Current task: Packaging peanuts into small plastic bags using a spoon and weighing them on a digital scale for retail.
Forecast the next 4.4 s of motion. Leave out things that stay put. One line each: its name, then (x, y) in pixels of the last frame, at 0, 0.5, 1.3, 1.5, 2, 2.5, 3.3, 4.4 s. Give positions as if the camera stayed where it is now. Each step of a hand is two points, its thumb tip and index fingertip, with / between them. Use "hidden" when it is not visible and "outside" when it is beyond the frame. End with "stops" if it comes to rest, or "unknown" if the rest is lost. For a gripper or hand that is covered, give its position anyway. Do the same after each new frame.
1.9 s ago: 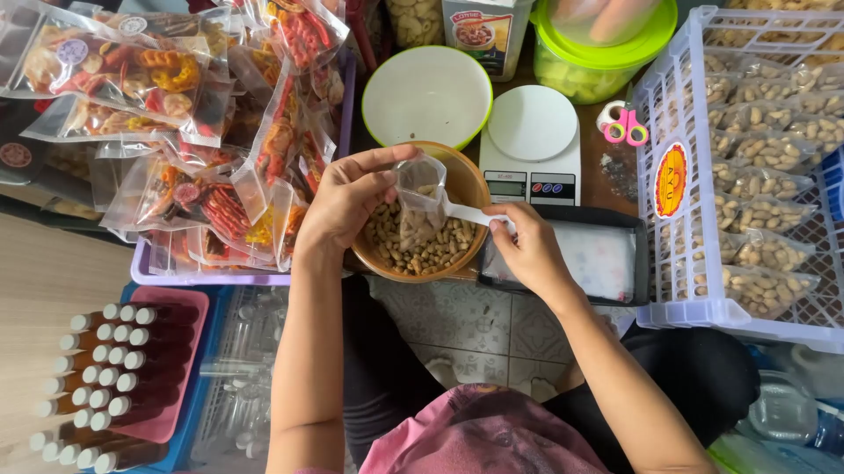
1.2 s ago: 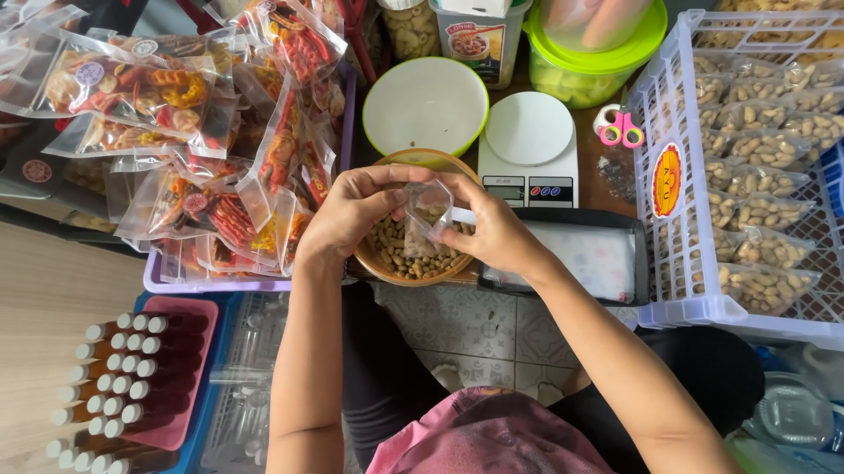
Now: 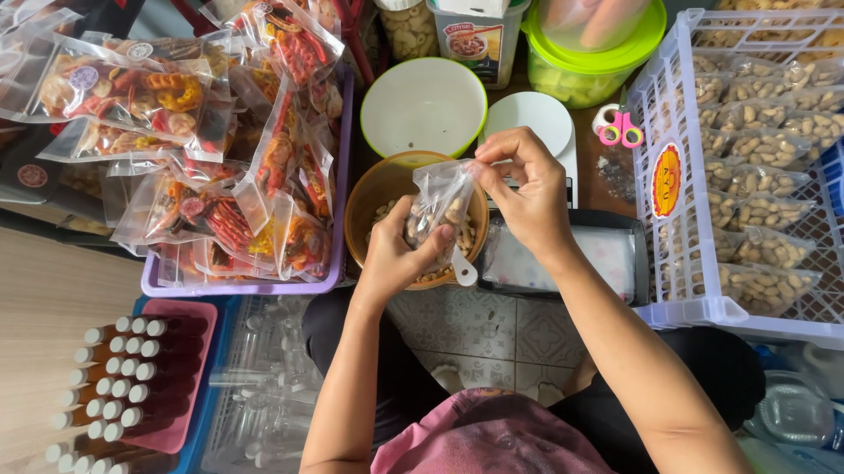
small clear bag of peanuts: (439, 211) (473, 245) (547, 270) (547, 273) (555, 257) (559, 253) (556, 246) (571, 228)
left hand: (455, 230)/(436, 213) (477, 238)/(472, 230) (546, 248)/(551, 250) (547, 258)/(549, 265) (560, 257)/(541, 244) (560, 232)/(543, 227) (563, 237)/(547, 223) (572, 257)/(558, 180)
right hand: (471, 163)/(484, 158) (515, 172)/(512, 162) (568, 230)/(564, 227) (577, 244)/(573, 245) (591, 259)/(582, 264) (593, 233)/(586, 240) (593, 234)/(596, 231) (608, 209)/(618, 205)

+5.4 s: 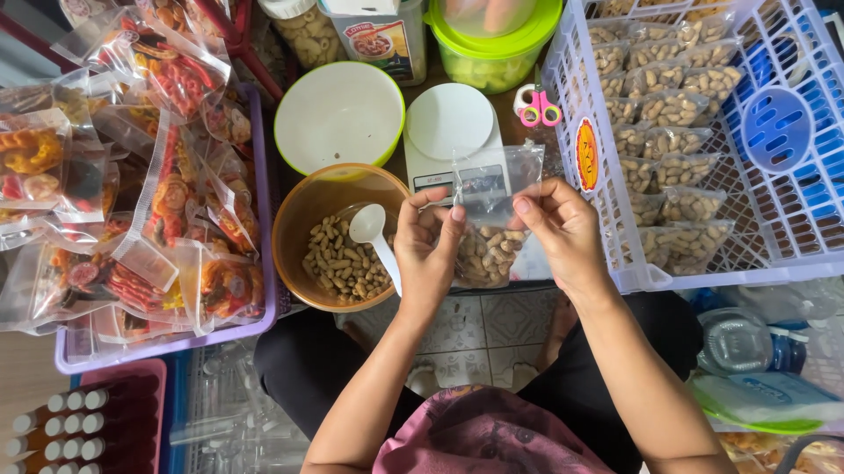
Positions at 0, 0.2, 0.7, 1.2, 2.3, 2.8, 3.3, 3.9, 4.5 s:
small clear bag of peanuts: (492, 221) (494, 217) (499, 216) (502, 222) (488, 200) (468, 136) (433, 127) (436, 128) (451, 100)
left hand: (460, 211)/(446, 191) (459, 213)/(450, 196) (471, 223)/(474, 183) (478, 231)/(482, 209) (454, 167)/(425, 148) (473, 141)/(443, 114) (430, 125)/(398, 116) (431, 126)/(402, 115) (452, 111)/(429, 103)
right hand: (518, 202)/(516, 198) (518, 203)/(517, 199) (519, 208)/(520, 202) (544, 193)/(555, 162) (486, 232)/(492, 196) (473, 135)/(468, 155) (467, 190)/(468, 185) (472, 162)/(467, 157) (453, 112)/(459, 89)

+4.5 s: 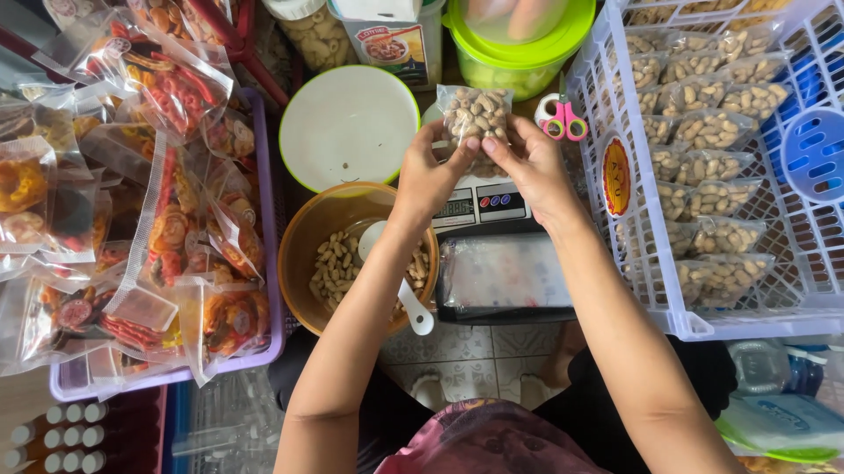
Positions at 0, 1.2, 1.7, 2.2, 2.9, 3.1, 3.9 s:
small clear bag of peanuts: (475, 121) (468, 142) (467, 142) (470, 137) (656, 106) outside (783, 134)
left hand: (477, 137)/(450, 122) (442, 139)/(427, 126) (439, 137)/(425, 122) (462, 142)/(435, 124) (618, 149)/(609, 92) (797, 127)/(821, 39) (811, 134)/(742, 93)
right hand: (479, 139)/(485, 111) (490, 129)/(500, 124) (493, 128)/(502, 123) (476, 137)/(492, 123) (634, 148)/(679, 107) outside (787, 150)/(789, 128)

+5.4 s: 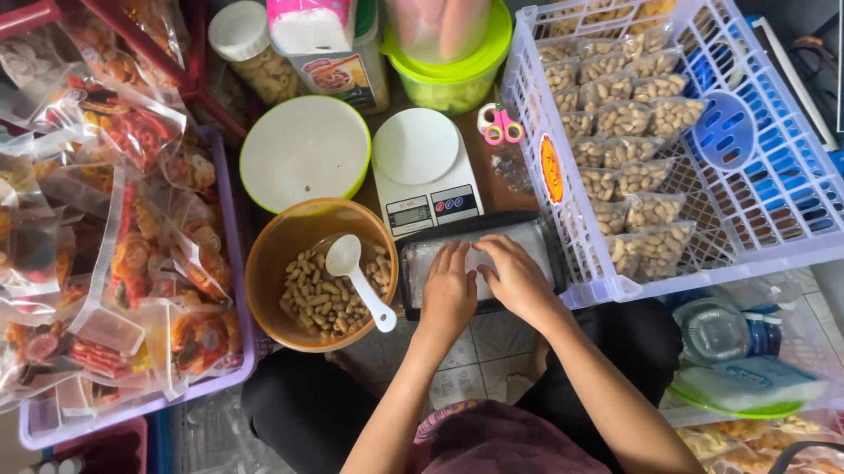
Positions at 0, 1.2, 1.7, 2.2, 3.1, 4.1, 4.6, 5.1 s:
small clear plastic bag: hidden (467, 257) (461, 243) (314, 237) (338, 292) (341, 284) (336, 275) (354, 284)
left hand: (473, 273)/(467, 246) (437, 262)/(454, 251) (437, 277)/(442, 264) (354, 323)/(350, 313) (337, 308)/(333, 309) (335, 302)/(322, 295) (319, 292)/(311, 279) (339, 287)/(356, 292)
right hand: (480, 266)/(473, 247) (497, 255)/(501, 253) (455, 264)/(481, 220) (366, 300)/(374, 292) (366, 284)/(353, 277) (353, 277)/(352, 269) (352, 278)/(350, 271) (363, 258)/(365, 245)

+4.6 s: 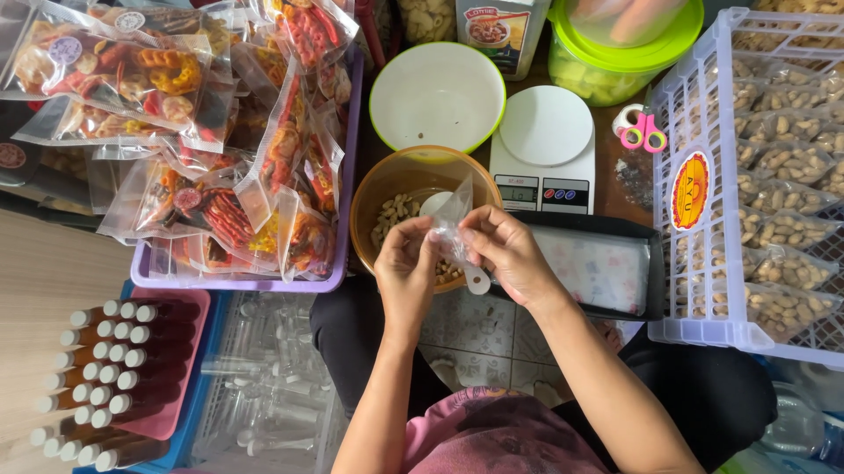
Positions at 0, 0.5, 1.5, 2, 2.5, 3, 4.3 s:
white plastic spoon: (454, 240) (454, 240) (454, 240) (454, 240) (454, 240) (454, 240) (468, 226)
small clear plastic bag: (452, 224) (461, 238) (443, 215) (435, 214) (422, 227) (420, 219) (394, 220)
left hand: (435, 234)/(431, 220) (451, 236)/(463, 246) (442, 251)/(420, 226) (432, 249)/(433, 238) (393, 227)/(397, 218) (390, 231)/(416, 231) (363, 227)/(385, 209)
right hand: (464, 231)/(463, 224) (477, 217)/(481, 205) (459, 255)/(457, 212) (470, 222)/(472, 194) (428, 246)/(424, 237) (447, 224)/(441, 231) (497, 242)/(477, 228)

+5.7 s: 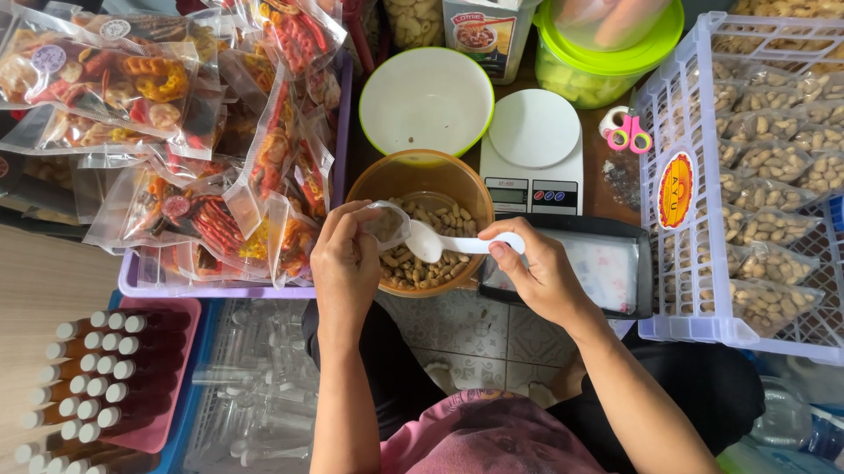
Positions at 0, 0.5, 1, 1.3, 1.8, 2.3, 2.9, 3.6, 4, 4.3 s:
white plastic spoon: (462, 244) (456, 257) (453, 222) (457, 218) (452, 231) (457, 224) (476, 215) (497, 228) (473, 251) (473, 226)
small clear plastic bag: (385, 225) (387, 225) (387, 225) (387, 227) (386, 224) (386, 224) (376, 230) (405, 230) (398, 224) (390, 226)
left hand: (354, 234)/(377, 216) (357, 234)/(379, 216) (355, 234)/(379, 216) (357, 235)/(379, 217) (354, 232)/(377, 213) (355, 234)/(376, 215) (343, 236)/(362, 216) (379, 228)/(392, 207) (376, 229)/(385, 203) (366, 231)/(375, 204)
right hand: (495, 247)/(485, 240) (490, 252)/(478, 246) (476, 246)/(464, 240) (476, 246)/(463, 241) (479, 237)/(468, 228) (492, 226)/(479, 219) (532, 217)/(518, 206) (569, 254)/(548, 228) (535, 284)/(511, 264) (503, 243)/(486, 227)

